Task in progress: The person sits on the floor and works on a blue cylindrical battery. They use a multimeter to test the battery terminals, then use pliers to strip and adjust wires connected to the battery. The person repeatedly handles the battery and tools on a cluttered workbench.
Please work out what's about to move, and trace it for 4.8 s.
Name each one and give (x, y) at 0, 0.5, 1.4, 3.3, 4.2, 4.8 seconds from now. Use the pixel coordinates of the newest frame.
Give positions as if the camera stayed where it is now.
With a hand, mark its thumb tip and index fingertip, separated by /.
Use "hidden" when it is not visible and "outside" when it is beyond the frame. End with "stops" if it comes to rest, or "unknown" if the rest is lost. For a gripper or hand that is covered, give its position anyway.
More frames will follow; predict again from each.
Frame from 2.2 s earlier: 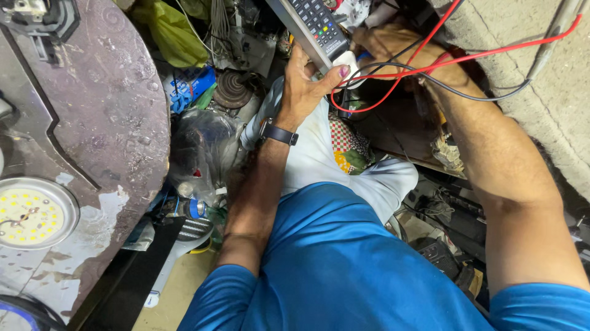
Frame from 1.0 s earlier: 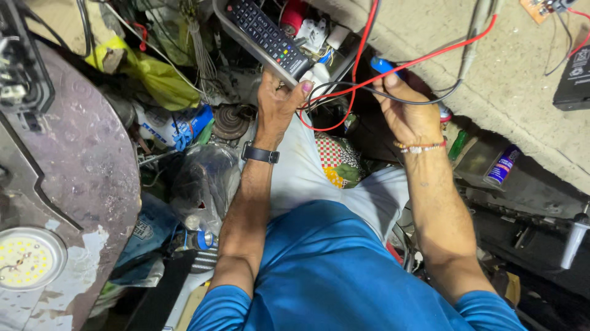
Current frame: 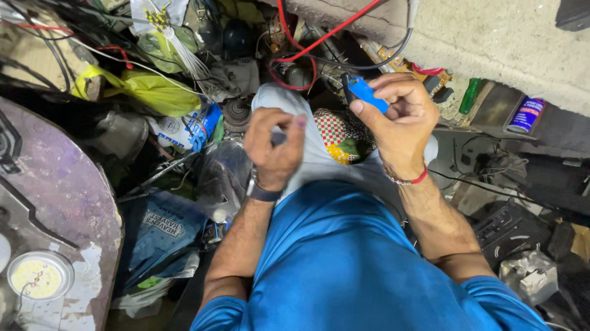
blue cylindrical battery: (368, 95) (364, 111) (363, 129) (488, 83) (486, 25) (478, 19)
red-handled blade cutter: hidden hidden hidden hidden (583, 58) (531, 18)
left hand: (298, 115)/(285, 115) (356, 115)/(348, 107) (359, 133)/(349, 130) (475, 103)/(512, 67) (461, 25)/(491, 2) (457, 19)/outside
right hand: (357, 104)/(379, 94) (360, 117)/(376, 120) (359, 143)/(359, 123) outside (550, 71)/(567, 28) (530, 38)/(539, 18)

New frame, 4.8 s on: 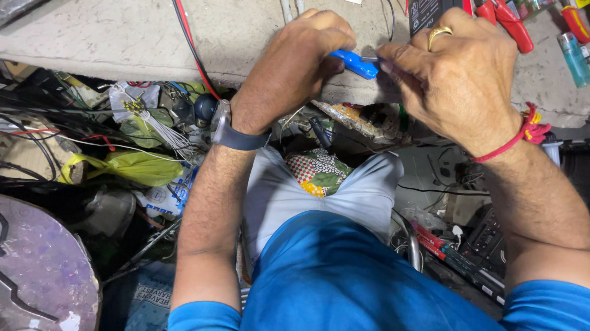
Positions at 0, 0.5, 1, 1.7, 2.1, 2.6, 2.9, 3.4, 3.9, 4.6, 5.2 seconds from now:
blue cylindrical battery: (355, 63) (359, 67) (358, 69) (358, 73) (359, 71) (378, 82) (374, 85) (368, 91) (369, 89) (353, 70) (378, 68)
red-handled blade cutter: (372, 59) (369, 61) (371, 65) (387, 81) (504, 36) (529, 72) stops
left hand: (342, 66)/(349, 49) (341, 69)/(348, 55) (344, 69)/(347, 56) (342, 75)/(348, 60) (341, 75)/(359, 55) (360, 93)/(378, 75) (368, 96)/(373, 78) (370, 101)/(370, 78) (364, 100)/(369, 77) (373, 106)/(383, 79) (366, 81)/(381, 52)
right hand: (392, 69)/(390, 56) (391, 75)/(395, 61) (405, 72)/(385, 62) (428, 103)/(408, 86) (515, 68)/(508, 56) (440, 80)/(449, 71) (378, 101)/(380, 81) (381, 94)/(378, 79) (381, 90)/(381, 80) (377, 96)/(377, 77) (402, 73)/(407, 66)

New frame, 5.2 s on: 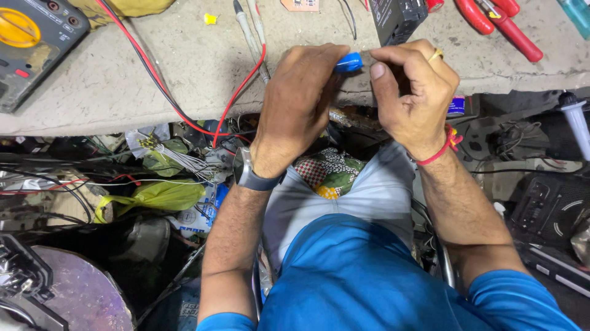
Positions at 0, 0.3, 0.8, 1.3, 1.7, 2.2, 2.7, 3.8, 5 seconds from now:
blue cylindrical battery: (348, 63) (342, 66) (317, 47) (318, 33) (326, 45) (327, 47) (327, 49) (326, 50) (363, 36)
red-handled blade cutter: (513, 33) (513, 33) (505, 21) (499, 13) (420, 58) (380, 49) (379, 49) outside (552, 5)
left hand: (340, 78)/(345, 48) (341, 81)/(341, 47) (334, 52)/(333, 29) (323, 41)/(333, 25) (338, 48)/(335, 33) (341, 50)/(337, 32) (342, 54)/(340, 38) (343, 49)/(341, 24) (329, 76)/(327, 64)
right hand: (376, 62)/(379, 54) (363, 60)/(366, 56) outside (501, 29)/(512, 18) (435, 80)/(437, 55) (399, 67)/(396, 38) (396, 66)/(394, 42) outside (372, 38)/(348, 40)

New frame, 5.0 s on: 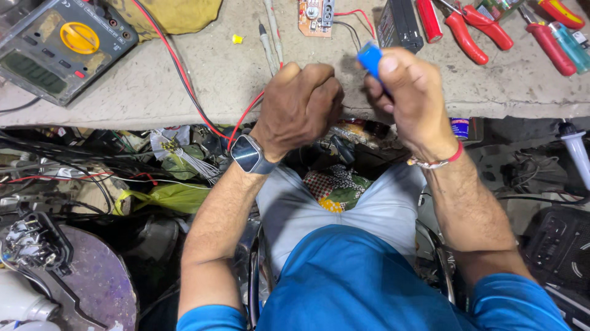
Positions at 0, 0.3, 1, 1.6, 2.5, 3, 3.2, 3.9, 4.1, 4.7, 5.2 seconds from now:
blue cylindrical battery: (372, 63) (375, 66) (357, 76) (368, 78) (375, 75) (385, 98) (388, 95) (387, 89) (379, 90) (389, 60) (363, 55)
blue plastic battery wrapper: hidden hidden hidden hidden hidden (340, 63) (360, 77) (354, 86) (352, 89) (365, 51) (340, 53)
left hand: (339, 96)/(337, 85) (350, 86)/(328, 75) (346, 81)/(336, 84) (353, 73)/(343, 80) (355, 74)/(352, 73) (332, 57)/(337, 41) (363, 80)/(371, 65) (370, 90)/(369, 81) (361, 76)/(357, 76) (349, 52)/(346, 60) (347, 53)/(346, 39)
right hand: (380, 65)/(359, 65) (362, 79)/(364, 53) (348, 89)/(362, 70) (361, 90)/(367, 71) (359, 85)/(377, 72) (400, 95)/(398, 67) (398, 95)/(394, 66) (374, 104)/(400, 79) (386, 85)/(388, 72) (407, 53)/(383, 50) (372, 58)/(369, 38)

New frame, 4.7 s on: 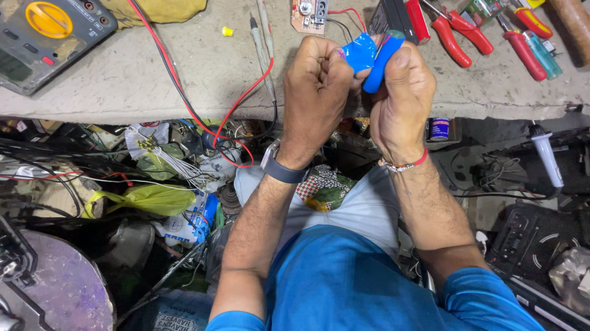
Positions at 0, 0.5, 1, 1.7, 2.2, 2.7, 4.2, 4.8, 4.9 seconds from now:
blue cylindrical battery: (383, 63) (357, 56) (339, 65) (364, 89) (359, 85) (352, 91) (393, 122) (372, 115) (365, 107)
blue plastic battery wrapper: (359, 52) (336, 53) (318, 45) (320, 66) hidden hidden (185, 80) hidden hidden
left hand: (344, 53)/(339, 60) (344, 53)/(342, 39) (320, 41)/(317, 41) (346, 92)/(349, 62) (346, 91)/(338, 82) (348, 102)/(327, 77) (208, 67)/(203, 72) (144, 259)/(132, 257) (146, 257)/(136, 256)
right hand: (401, 56)/(376, 52) (366, 59)/(362, 40) (345, 79)/(357, 74) (368, 101)/(387, 95) (357, 103)/(368, 98) (359, 114)/(350, 75) (390, 139)/(386, 113) (391, 110)/(366, 119) (386, 104)/(363, 104)

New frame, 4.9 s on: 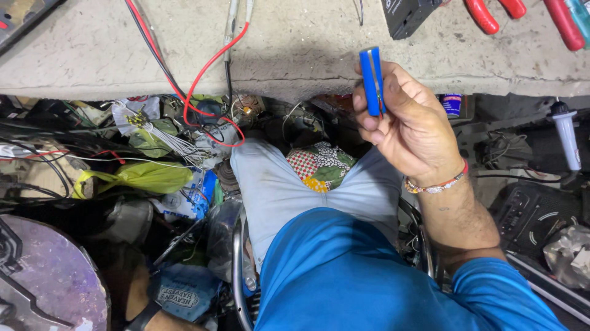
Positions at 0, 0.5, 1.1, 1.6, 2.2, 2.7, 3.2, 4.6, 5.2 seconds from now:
blue cylindrical battery: (372, 82) (375, 86) (375, 81) (360, 65) (336, 41) (334, 41) (334, 41) (334, 41) (323, 30)
multimeter probe with red lead: (249, 10) (249, 10) (249, 10) (249, 10) (249, 10) (249, 10) hidden (362, 88) (348, 50)
multimeter probe with black lead: (231, 20) (231, 20) (231, 20) (231, 20) (231, 20) (231, 20) hidden (184, 135) (275, 107)
left hand: (142, 237)/(133, 235) (346, 153)/(328, 117) (347, 85)/(338, 80) (347, 66)/(339, 44) (315, 62)/(308, 13) (307, 63)/(302, 17) outside/(237, 7) (226, 119)/(183, 69) (291, 83)/(268, 71)
right hand: (396, 79)/(369, 78) (378, 92)/(388, 51) (363, 98)/(386, 64) (352, 74)/(370, 53) (344, 52)/(349, 20) (468, 46)/(480, 40) (416, 86)/(429, 84) (362, 91)/(375, 66) (354, 50)/(355, 32)

